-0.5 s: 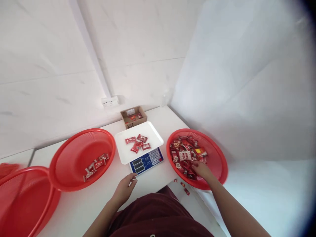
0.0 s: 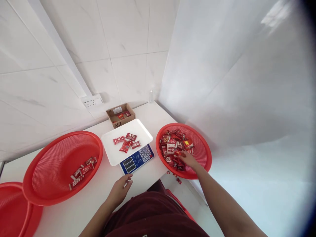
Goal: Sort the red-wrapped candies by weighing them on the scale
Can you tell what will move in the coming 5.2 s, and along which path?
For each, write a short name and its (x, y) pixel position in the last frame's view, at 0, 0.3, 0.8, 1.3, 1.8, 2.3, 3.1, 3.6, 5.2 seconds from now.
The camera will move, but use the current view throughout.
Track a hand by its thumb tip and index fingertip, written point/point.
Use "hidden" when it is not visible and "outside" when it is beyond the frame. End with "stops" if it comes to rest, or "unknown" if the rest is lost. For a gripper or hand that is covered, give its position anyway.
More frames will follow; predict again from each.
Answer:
orange-red wrapped candy: hidden hidden hidden hidden hidden hidden (152, 143) (137, 137) (137, 137)
left hand: (131, 181)/(133, 176) (133, 181)/(134, 176) (134, 182)/(136, 177) (134, 182)/(136, 177) (135, 182)/(137, 177) (135, 182)/(137, 176) (132, 185)/(134, 178) (113, 180)/(116, 176) unknown

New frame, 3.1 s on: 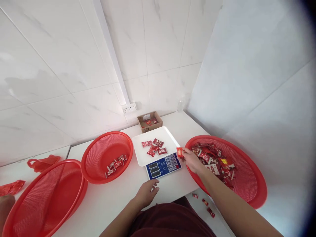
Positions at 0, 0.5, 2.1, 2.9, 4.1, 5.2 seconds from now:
red plastic basket: (107, 157) (107, 157) hidden (76, 187) stops
red plastic basket: (45, 199) (45, 199) (45, 199) (104, 154) stops
orange-red wrapped candy: (180, 152) (164, 143) (164, 143) (164, 143) (164, 143) hidden
left hand: (157, 188)/(159, 182) (141, 177)/(143, 174) unknown
right hand: (181, 150)/(178, 146) (188, 169)/(188, 160) (199, 185)/(199, 180) (198, 184)/(199, 180) (198, 183)/(196, 180) (198, 183)/(196, 179)

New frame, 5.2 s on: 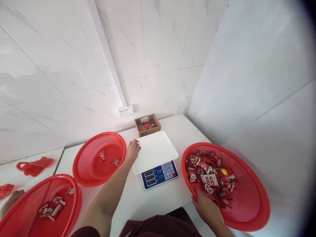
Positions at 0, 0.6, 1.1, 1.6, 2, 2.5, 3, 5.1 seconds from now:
large red and white packet: (210, 180) (210, 180) (210, 179) (212, 180) (209, 183) (217, 188) (232, 199) (232, 199)
left hand: (138, 144)/(138, 142) (108, 159)/(104, 157) (137, 184)/(137, 177) (153, 190)/(154, 184) (160, 192)/(162, 187) (166, 196)/(167, 192) (162, 194)/(165, 192) (150, 198)/(153, 195)
right hand: (195, 195)/(193, 190) (195, 195)/(194, 193) (207, 182)/(206, 179) (216, 184)/(218, 179) (212, 188)/(207, 184) (214, 190)/(204, 185) (210, 185)/(205, 181) (208, 180)/(207, 179)

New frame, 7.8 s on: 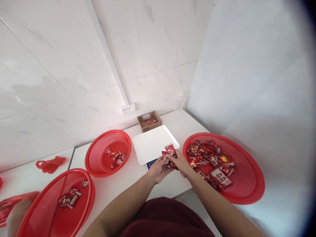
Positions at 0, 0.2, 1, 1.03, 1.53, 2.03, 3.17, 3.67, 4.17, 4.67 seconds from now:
red candy with round white logo: (170, 150) (166, 150) (169, 139) (169, 139) (168, 139) (168, 139) (165, 146) (159, 140) stops
red and white wrapped candy: (165, 155) (160, 157) (146, 144) (146, 144) (153, 140) (154, 134) (146, 121) hidden hidden hidden
dark red patterned candy: hidden hidden (165, 148) (165, 148) (166, 148) (165, 147) (167, 157) (159, 153) (156, 148) (156, 148)
left hand: (167, 156)/(168, 157) (162, 156)/(162, 157) (147, 145)/(148, 146) (148, 144)/(149, 146) (155, 141)/(155, 143) (155, 133)/(155, 138) (146, 118)/(145, 118) (149, 144)/(148, 144) (154, 156)/(152, 154) (159, 168)/(156, 168)
right hand: (167, 154)/(168, 152) (162, 152)/(163, 152) (163, 139)/(166, 141) (164, 139)/(166, 141) (164, 138)/(166, 140) (164, 136)/(167, 140) (165, 146)/(166, 149) (159, 146)/(161, 143) (210, 157)/(214, 151) (214, 169)/(214, 167)

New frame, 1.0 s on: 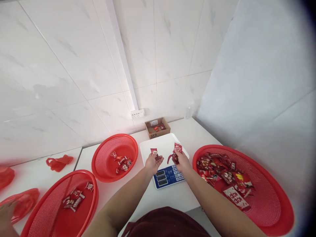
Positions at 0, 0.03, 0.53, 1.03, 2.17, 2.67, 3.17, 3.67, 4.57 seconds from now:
red candy with round white logo: (178, 148) (178, 148) (178, 148) (177, 148) (174, 156) (167, 148) stops
red and white wrapped candy: (154, 152) (155, 152) (162, 148) (163, 142) (155, 128) hidden hidden hidden hidden
dark red patterned candy: (175, 158) (175, 158) (175, 158) (174, 156) (176, 168) (167, 162) (164, 157) stops
left hand: (156, 153)/(156, 154) (157, 152)/(157, 154) (165, 149)/(164, 151) (165, 142)/(164, 147) (155, 124)/(154, 124) (158, 152)/(156, 152) (163, 166)/(160, 163) (168, 180)/(164, 179) (184, 186)/(178, 184)
right hand: (173, 148)/(176, 151) (174, 148)/(176, 151) (174, 147)/(176, 150) (174, 145)/(176, 149) (174, 156)/(175, 159) (168, 155)/(170, 151) (224, 173)/(228, 167) (229, 188)/(228, 185) (234, 184)/(230, 182)

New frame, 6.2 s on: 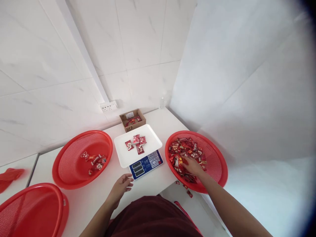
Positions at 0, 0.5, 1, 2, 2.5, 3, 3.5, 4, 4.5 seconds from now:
left hand: (133, 177)/(133, 176) (139, 174)/(138, 173) (138, 175)/(137, 174) (132, 156)/(129, 147) (149, 149)/(145, 138) (134, 153)/(131, 145) (127, 186)/(129, 184) (131, 184)/(132, 182) (113, 173)/(109, 164)
right hand: (182, 161)/(181, 157) (179, 162)/(177, 158) (175, 161)/(176, 161) (171, 168)/(171, 161) (179, 181)/(179, 171) (180, 170)/(180, 165) (176, 165)/(177, 161) (176, 167)/(175, 164) (170, 168)/(170, 161)

